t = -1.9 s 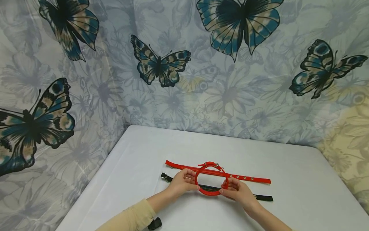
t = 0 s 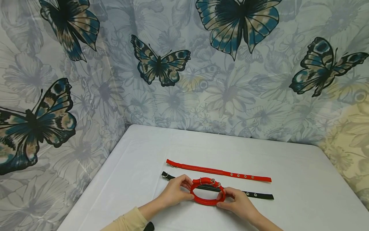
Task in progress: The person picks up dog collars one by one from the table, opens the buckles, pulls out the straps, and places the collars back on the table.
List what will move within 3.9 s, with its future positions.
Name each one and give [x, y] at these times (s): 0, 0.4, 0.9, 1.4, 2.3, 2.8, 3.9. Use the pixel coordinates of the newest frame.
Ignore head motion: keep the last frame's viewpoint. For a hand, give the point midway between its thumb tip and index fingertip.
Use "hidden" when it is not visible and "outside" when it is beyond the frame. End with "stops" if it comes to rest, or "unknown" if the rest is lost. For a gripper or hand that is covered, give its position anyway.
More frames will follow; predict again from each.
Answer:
right hand: [222, 202] [223, 201] [224, 199] [224, 199] [225, 195] stops

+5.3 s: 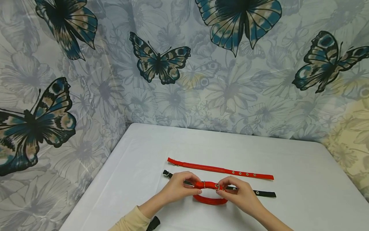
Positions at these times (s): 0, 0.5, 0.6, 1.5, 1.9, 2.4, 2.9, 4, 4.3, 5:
left hand: [207, 189] [212, 187] [211, 188] [213, 189] [214, 188] [213, 186] [213, 186] [213, 184] stops
right hand: [222, 190] [222, 190] [222, 191] [216, 188] [217, 187] [218, 185] [219, 184] [217, 182] [218, 181] [220, 174]

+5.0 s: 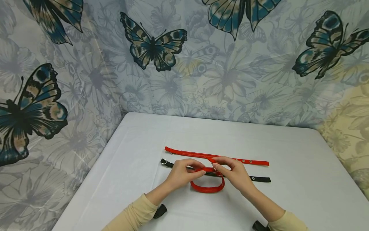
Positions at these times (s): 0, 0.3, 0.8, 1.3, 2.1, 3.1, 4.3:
red dog collar: [207, 190] [207, 199] [206, 204] [202, 206] [201, 205] [200, 202] [201, 201]
left hand: [210, 171] [210, 171] [210, 174] [213, 173] [213, 174] [207, 170] [203, 167]
right hand: [217, 163] [219, 160] [219, 160] [216, 162] [216, 162] [216, 177] [217, 176]

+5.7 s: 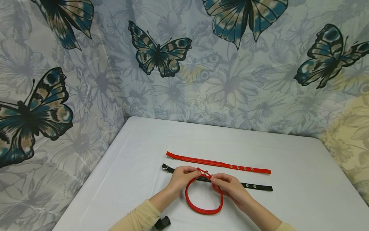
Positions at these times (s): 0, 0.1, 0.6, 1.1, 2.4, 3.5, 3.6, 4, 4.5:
red dog collar: [205, 212] [205, 212] [206, 212] [207, 215] [212, 219] [212, 221] [212, 221] [211, 212] [218, 200]
left hand: [205, 173] [205, 173] [204, 172] [205, 174] [203, 178] [204, 177] [203, 177] [196, 174] [184, 180]
right hand: [216, 178] [216, 178] [217, 178] [216, 178] [221, 180] [216, 178] [217, 178] [237, 178] [265, 187]

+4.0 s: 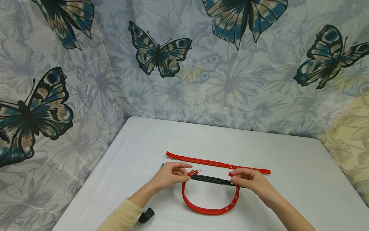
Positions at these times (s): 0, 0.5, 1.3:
red dog collar: [211, 212] [218, 200] [216, 199]
left hand: [196, 174] [184, 180] [175, 186]
right hand: [237, 178] [264, 187] [271, 209]

